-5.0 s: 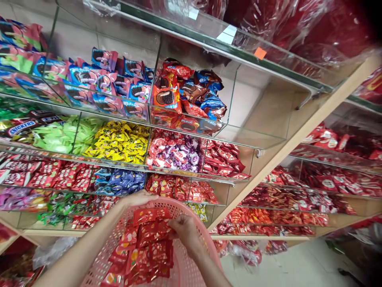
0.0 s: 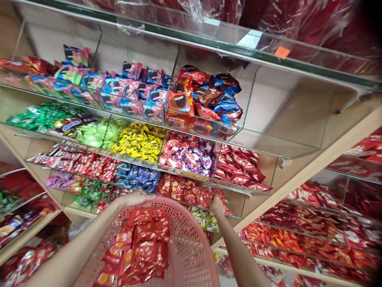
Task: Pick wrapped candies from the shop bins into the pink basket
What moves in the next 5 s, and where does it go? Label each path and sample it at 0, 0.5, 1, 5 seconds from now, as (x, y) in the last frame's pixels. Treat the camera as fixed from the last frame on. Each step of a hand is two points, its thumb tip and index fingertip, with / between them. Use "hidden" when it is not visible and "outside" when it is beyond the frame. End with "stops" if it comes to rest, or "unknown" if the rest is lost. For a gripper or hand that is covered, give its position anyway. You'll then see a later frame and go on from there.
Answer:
pink plastic basket: hidden (147, 261) (148, 262) (127, 245)
red candy packet: hidden (236, 207) (197, 230) hidden
right hand: (208, 202)/(213, 199) (238, 207)/(241, 208) (193, 238)/(190, 223) (180, 274)/(181, 259)

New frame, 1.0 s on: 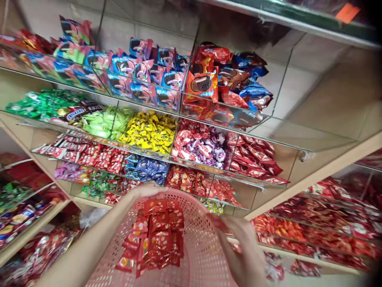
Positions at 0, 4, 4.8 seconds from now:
pink plastic basket: (164, 251) (141, 235) (145, 240)
left hand: (169, 188)/(159, 199) (137, 188)/(139, 196) (147, 185)/(141, 195)
right hand: (213, 230)/(211, 217) (195, 263)/(195, 247) (195, 247)/(195, 241)

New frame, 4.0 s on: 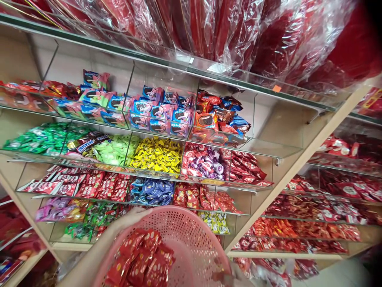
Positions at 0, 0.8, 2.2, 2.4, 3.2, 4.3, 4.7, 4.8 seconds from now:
pink plastic basket: (164, 261) (169, 267) (166, 273) (163, 278) (145, 281) (114, 268) (120, 263) (120, 260)
left hand: (154, 211)/(154, 220) (160, 207)/(153, 219) (158, 210)/(152, 222) (151, 212)/(145, 224) (129, 213)/(120, 230) (123, 202)/(115, 215) stops
right hand: (222, 277)/(216, 263) (219, 260)/(215, 256) (195, 210)/(193, 200) unknown

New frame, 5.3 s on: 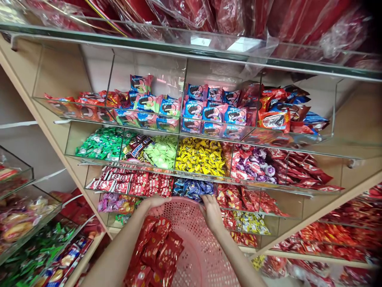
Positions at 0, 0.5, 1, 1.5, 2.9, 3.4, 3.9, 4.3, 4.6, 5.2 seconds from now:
blue wrapped candy: hidden hidden (187, 225) (185, 231) (183, 231) (181, 229) stops
blue wrapped candy: hidden hidden hidden hidden hidden (185, 227) (192, 232) stops
right hand: (203, 203)/(200, 197) (204, 199)/(202, 202) (192, 225)/(195, 228) (190, 226)/(190, 225) unknown

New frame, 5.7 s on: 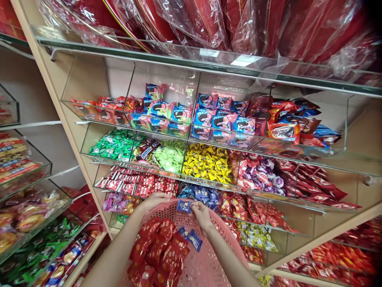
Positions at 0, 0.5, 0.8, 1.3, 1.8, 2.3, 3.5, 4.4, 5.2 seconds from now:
pink plastic basket: (188, 255) (187, 254) (188, 251) (184, 260) (185, 259) (185, 260) (187, 267) (187, 258) (186, 252)
blue wrapped candy: (195, 240) (194, 243) (194, 243) (195, 241) (197, 241) (198, 241) (204, 251) hidden hidden
blue wrapped candy: (184, 206) (174, 209) (174, 209) (190, 225) (187, 230) (188, 230) (187, 232) hidden hidden
right hand: (190, 205)/(192, 207) (181, 203)/(181, 207) (180, 205)/(181, 209) (194, 219)/(197, 225) (205, 204)/(205, 209) (210, 191)/(214, 195) (202, 243)/(204, 245) (203, 199)/(203, 201) (198, 191)/(203, 199)

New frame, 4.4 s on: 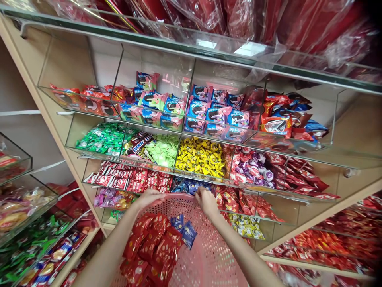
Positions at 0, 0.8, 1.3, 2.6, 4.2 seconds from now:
pink plastic basket: (179, 250) (179, 244) (180, 249) (178, 238) (180, 240)
right hand: (196, 193)/(197, 195) (192, 186)/(197, 193) (191, 187)/(198, 194) (202, 189)/(202, 186) (196, 189)/(198, 184)

